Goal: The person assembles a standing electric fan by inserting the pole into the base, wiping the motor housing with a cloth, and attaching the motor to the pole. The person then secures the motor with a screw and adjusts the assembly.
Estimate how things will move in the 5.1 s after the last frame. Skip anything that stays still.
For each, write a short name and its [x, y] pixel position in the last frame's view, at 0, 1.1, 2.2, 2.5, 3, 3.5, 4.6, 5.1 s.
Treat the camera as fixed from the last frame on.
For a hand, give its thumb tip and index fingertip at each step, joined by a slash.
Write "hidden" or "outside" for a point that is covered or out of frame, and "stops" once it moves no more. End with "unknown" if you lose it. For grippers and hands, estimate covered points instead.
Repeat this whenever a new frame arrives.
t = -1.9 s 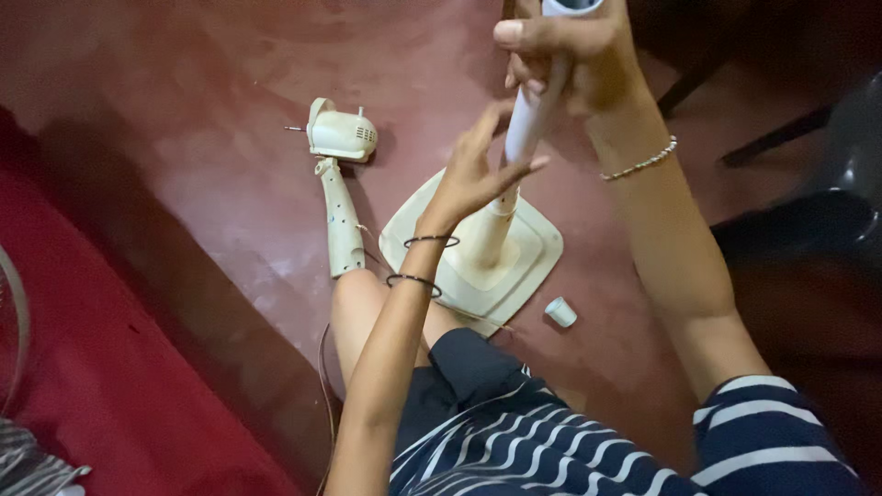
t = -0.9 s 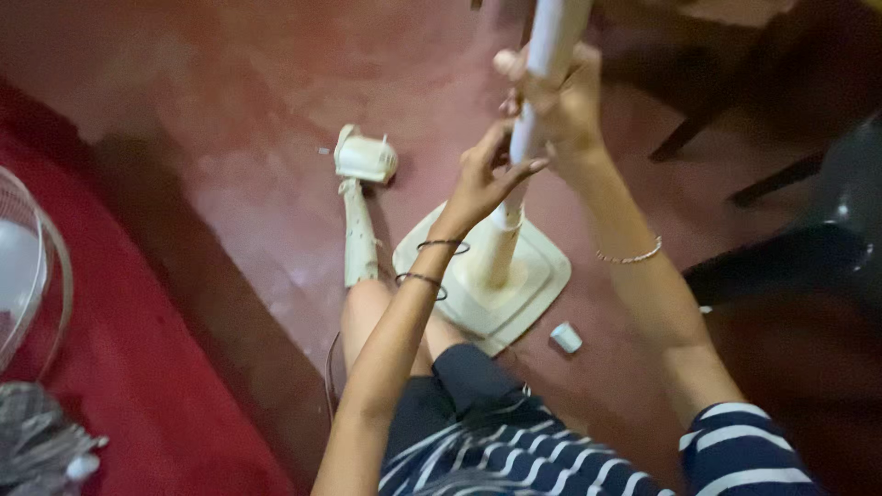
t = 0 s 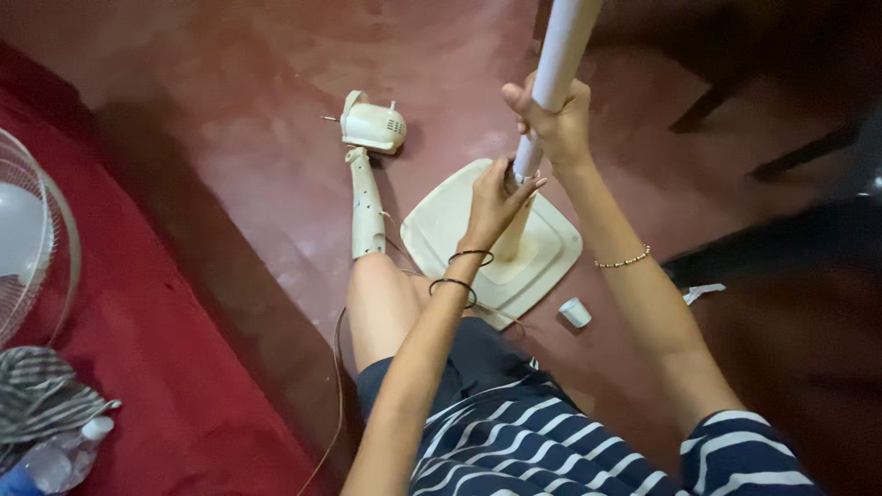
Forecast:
white fan pole: [553, 85] [539, 58] [549, 23] [558, 17] outside [555, 9] [590, 30] [555, 50]
left hand: [544, 182]/[519, 163] [542, 152]/[522, 136] [520, 165]/[512, 133] [532, 163]/[515, 139] [530, 161]/[508, 154] [523, 171]/[510, 153] [530, 162]/[508, 141] [526, 166]/[508, 138]
right hand: [507, 92]/[528, 109] [501, 93]/[518, 101] [485, 101]/[508, 101] [490, 101]/[516, 100] outside outside outside outside

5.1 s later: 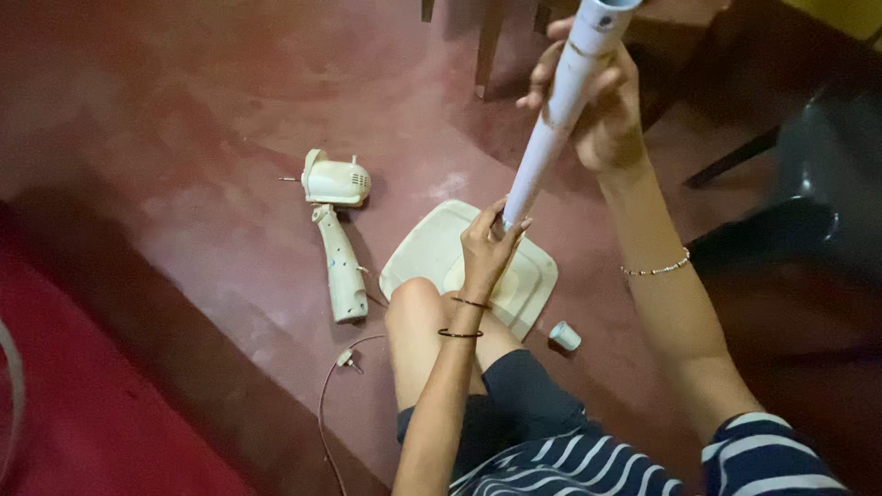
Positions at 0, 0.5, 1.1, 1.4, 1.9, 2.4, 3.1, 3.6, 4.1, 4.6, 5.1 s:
white fan pole: [551, 131] [551, 134] [548, 139] [543, 154] [537, 167] [535, 160] [536, 150] [537, 148] [532, 150] [535, 154] [529, 164]
right hand: [606, 84]/[556, 42] [524, 120]/[537, 127] [525, 124]/[531, 122] [527, 123]/[538, 126] [522, 126]/[537, 140] [517, 124]/[530, 129] [513, 127]/[524, 129] [515, 130]/[524, 130] [508, 128]/[520, 127] [506, 129]/[523, 132] [498, 172]/[508, 180]

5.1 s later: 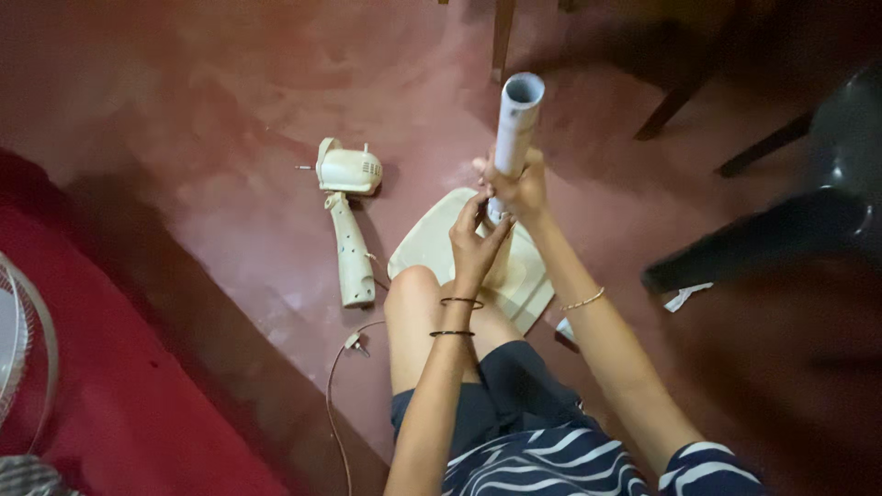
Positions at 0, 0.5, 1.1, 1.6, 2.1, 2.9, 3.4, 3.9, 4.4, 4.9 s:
white fan pole: [510, 154] [509, 169] [520, 158] [497, 194] [510, 148] [499, 161] [495, 138] [489, 127] [481, 134] [479, 134]
checkered cloth: [30, 477] [30, 477] [30, 477] outside [10, 372] [517, 245] [586, 212] [500, 209] [541, 115] [553, 216]
left hand: [511, 217]/[490, 192] [511, 218]/[491, 194] [440, 269]/[417, 249] [148, 453]/outside [149, 255]/[91, 262] [507, 35]/[520, 21] [537, 98]/[473, 34] [543, 111]/[518, 111] [569, 20]/[525, 19] [546, 88]/[538, 53]
right hand: [477, 162]/[488, 170] [479, 179]/[497, 188] [453, 210]/[469, 212] [429, 205]/[444, 203] [471, 142]/[488, 149] [467, 196]/[477, 150] [459, 186]/[472, 181] [456, 194]/[474, 137] [446, 190]/[455, 179] [446, 194]/[458, 164]

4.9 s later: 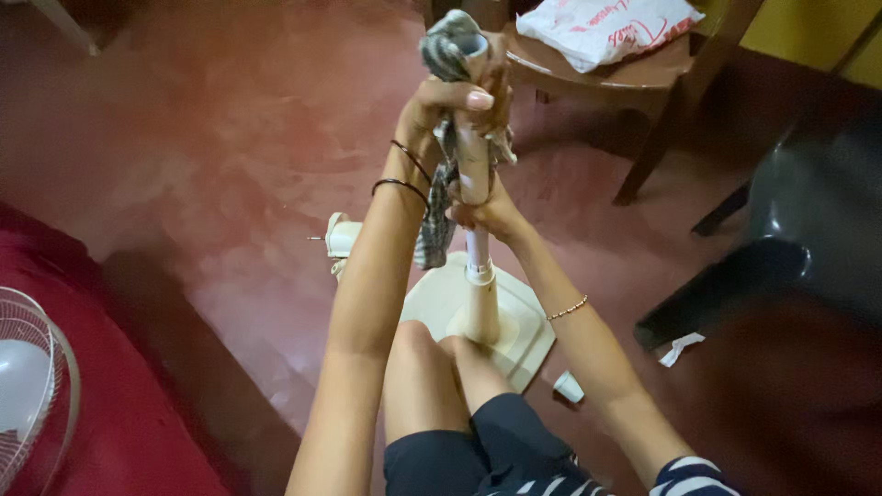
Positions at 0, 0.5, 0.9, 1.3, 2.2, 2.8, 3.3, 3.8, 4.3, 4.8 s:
white fan pole: [474, 163] [481, 155] [488, 146] [484, 155] [486, 157] [482, 152] [486, 154] [491, 153] [483, 159] [483, 183]
checkered cloth: [448, 124] [428, 177] [430, 286] stops
left hand: [488, 100]/[488, 84] [461, 176]/[440, 156] [473, 254]/[447, 222] [508, 251]/[504, 242] [492, 244]/[482, 230] [503, 260]/[489, 238] [508, 257]/[501, 252] [511, 262]/[502, 252] [495, 256]/[481, 237] [508, 295]/[521, 289]
right hand: [449, 211]/[459, 186] [459, 185]/[470, 191] [463, 192]/[477, 189] [462, 214]/[466, 188] [480, 225]/[486, 201] [478, 224]/[485, 209] [461, 220]/[476, 224] [466, 244]/[477, 210] [511, 245]/[515, 235] [533, 325]/[542, 293]

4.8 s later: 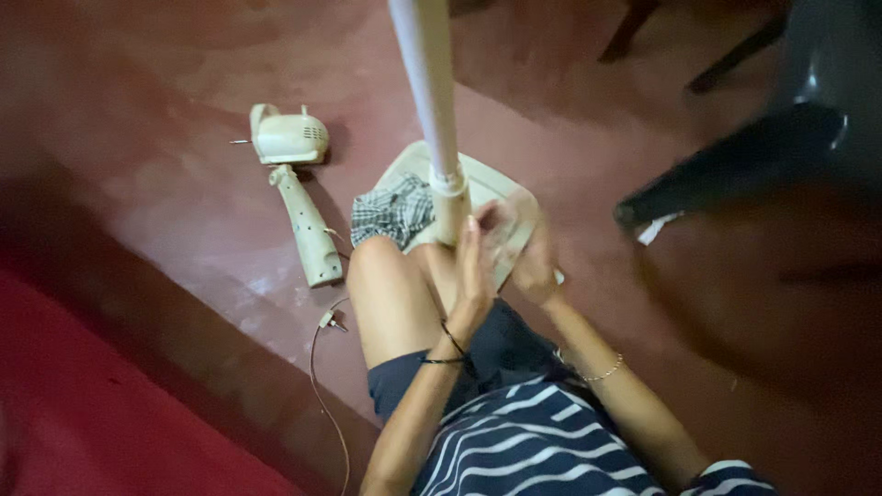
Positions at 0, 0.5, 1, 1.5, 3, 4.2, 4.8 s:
white fan pole: [430, 76] [430, 76] [430, 76] outside [397, 14] [403, 15] [402, 21]
cream plastic locking collar: [558, 277] [528, 264] outside outside [428, 162] [430, 162] [426, 156]
left hand: [468, 215]/[482, 201] [501, 229]/[510, 214] [419, 153]/[359, 126] [397, 95]/[344, 37] [421, 120]/[403, 83] [427, 121]/[410, 83] [423, 117]/[403, 78]
right hand: [500, 244]/[508, 206] [530, 279]/[533, 249] [572, 49]/outside outside [449, 182]/[458, 159] [467, 145]/[436, 131] [434, 184]/[454, 159]

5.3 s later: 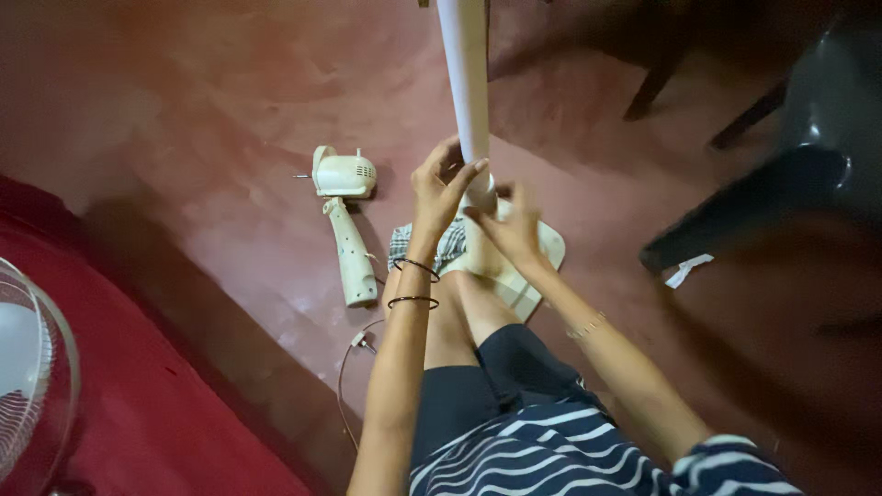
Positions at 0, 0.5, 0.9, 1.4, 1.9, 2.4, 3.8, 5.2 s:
right hand: [464, 219]/[494, 198] [469, 213]/[484, 173] [473, 213]/[480, 168] [486, 209]/[489, 171] [480, 215]/[502, 186] [487, 209]/[481, 165] [490, 208]/[485, 165] [499, 199]/[492, 162]

